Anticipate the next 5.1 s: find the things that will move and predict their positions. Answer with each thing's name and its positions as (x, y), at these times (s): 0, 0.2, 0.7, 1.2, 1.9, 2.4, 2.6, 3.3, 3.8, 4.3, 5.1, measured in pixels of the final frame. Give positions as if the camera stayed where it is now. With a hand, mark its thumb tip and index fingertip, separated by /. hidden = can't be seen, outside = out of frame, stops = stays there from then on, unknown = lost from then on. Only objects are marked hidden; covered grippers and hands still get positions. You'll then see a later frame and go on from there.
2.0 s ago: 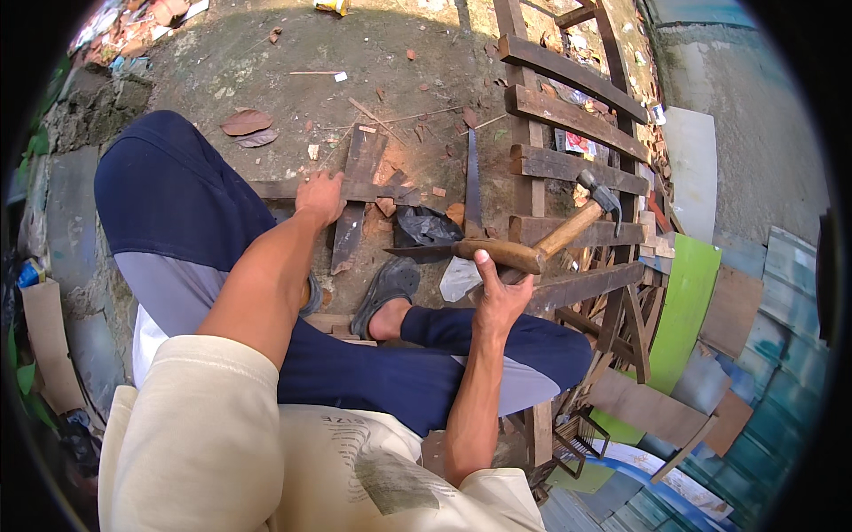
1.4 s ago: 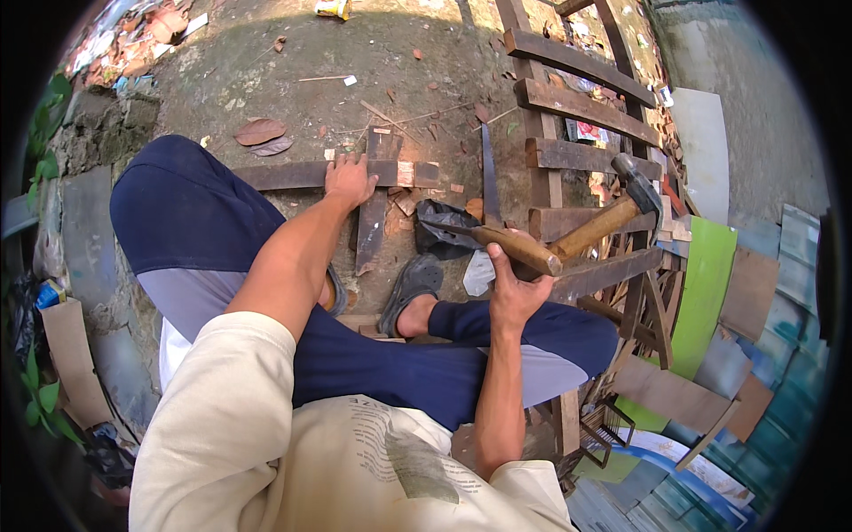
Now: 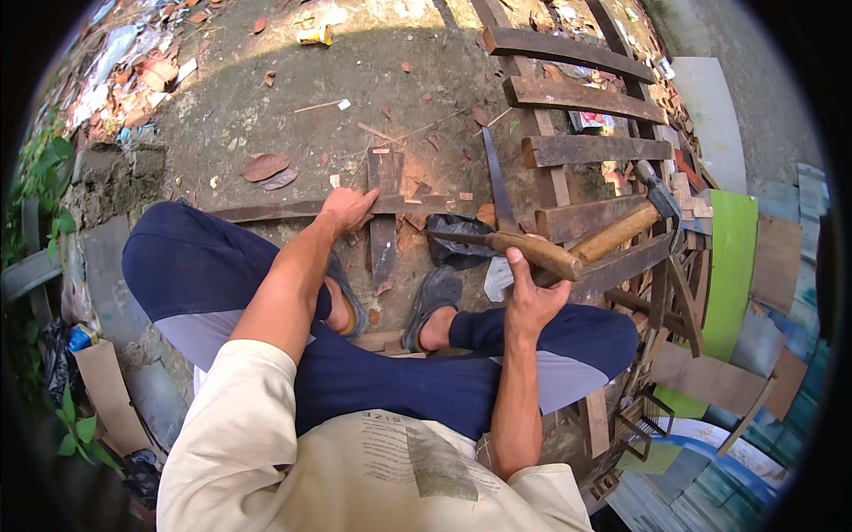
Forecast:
claw hammer with wooden handle: (623, 229) (620, 228) (603, 210) (554, 214) (600, 207) (592, 210) (561, 191) (477, 98) (544, 133) (571, 236) (552, 258)
chisel with wooden handle: (510, 245) (506, 241) (489, 231) (454, 255) (487, 245) (485, 248) (464, 238) (441, 177) (424, 177) (434, 188) (433, 198)
long dark notched wooden slat: (330, 207) (338, 226) (335, 229) (329, 233) (327, 228) (329, 234) (330, 233) (314, 218) stops
left hand: (368, 216)/(373, 191) (367, 224)/(373, 206) (373, 239)/(373, 206) (374, 247)/(376, 207) (362, 234)/(371, 204) (374, 243)/(373, 210) (375, 247)/(373, 213) (426, 215)/(439, 162) (436, 196)/(436, 179) (440, 209)/(441, 193) (433, 216)/(439, 201)
right hand: (509, 250)/(535, 239) (507, 249)/(531, 236) (478, 247)/(512, 241) (441, 276)/(476, 257) (472, 261)/(514, 245) (471, 269)/(507, 249) (454, 258)/(486, 235) (429, 190)/(455, 159) (528, 208)/(529, 228) (523, 322)/(529, 323) (512, 328)/(522, 330)

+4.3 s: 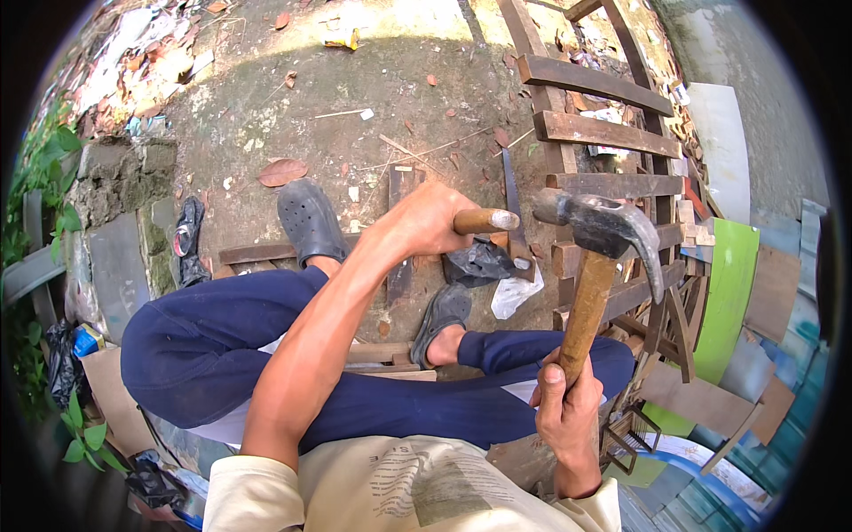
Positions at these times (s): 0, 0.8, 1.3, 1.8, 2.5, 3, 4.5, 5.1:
claw hammer with wooden handle: (591, 290) (571, 305) (562, 294) (566, 281) (550, 268) (556, 279) (543, 282) (545, 287)
chisel with wooden handle: (463, 222) (461, 231) (447, 233) (454, 216) (447, 213) (440, 216) (450, 218) (452, 230)
left hand: (468, 244)/(469, 227) (460, 249)/(466, 234) (451, 248)/(455, 236) (463, 239)/(464, 222) (458, 234)/(455, 221) (449, 235)/(453, 221) (454, 242)/(461, 225) (458, 254)/(464, 236)
right hand: (542, 364)/(545, 363) (530, 366)/(537, 367) (528, 359)/(534, 364) (535, 348)/(532, 356) (532, 348)/(543, 353) (530, 349)/(532, 359) (524, 355)/(524, 365) (516, 364)/(519, 368)

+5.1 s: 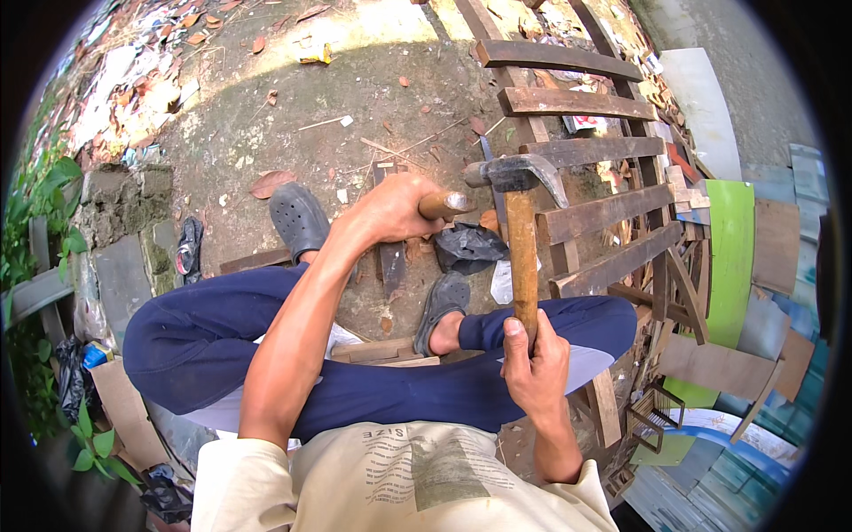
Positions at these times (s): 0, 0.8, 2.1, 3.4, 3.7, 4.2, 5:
claw hammer with wooden handle: (523, 242) (522, 246) (507, 280) (518, 255) (518, 245) (522, 231) (524, 251)
right hand: (506, 322)/(512, 328) (506, 322)/(513, 334) (498, 354)/(508, 352) (504, 332)/(513, 329) (505, 323)/(516, 324) (509, 316)/(525, 321) (506, 331)/(519, 335)

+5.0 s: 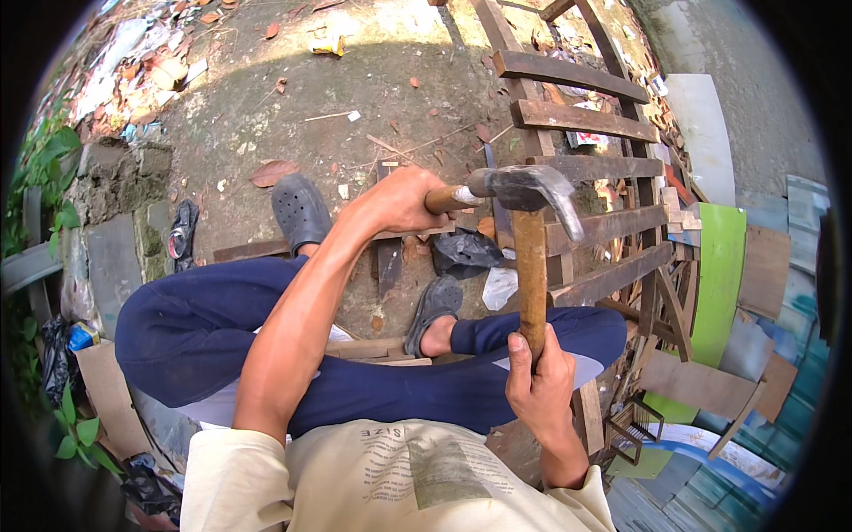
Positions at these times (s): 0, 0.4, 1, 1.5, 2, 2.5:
claw hammer with wooden handle: (531, 261) (520, 237) (516, 232) (506, 240) (487, 238) (465, 212)
chisel with wooden handle: (437, 201) (429, 196) (407, 187) (386, 147) (415, 160) (393, 129)
left hand: (438, 224)/(447, 206) (437, 219)/(440, 204) (421, 205)/(420, 197) (417, 144)/(399, 155) (452, 152)/(423, 170) (426, 102)/(404, 139)
right hand: (509, 337)/(520, 342) (504, 321)/(517, 325) (507, 294)/(512, 309) (500, 284)/(497, 308) (480, 279)/(482, 298) (459, 253)/(461, 262)

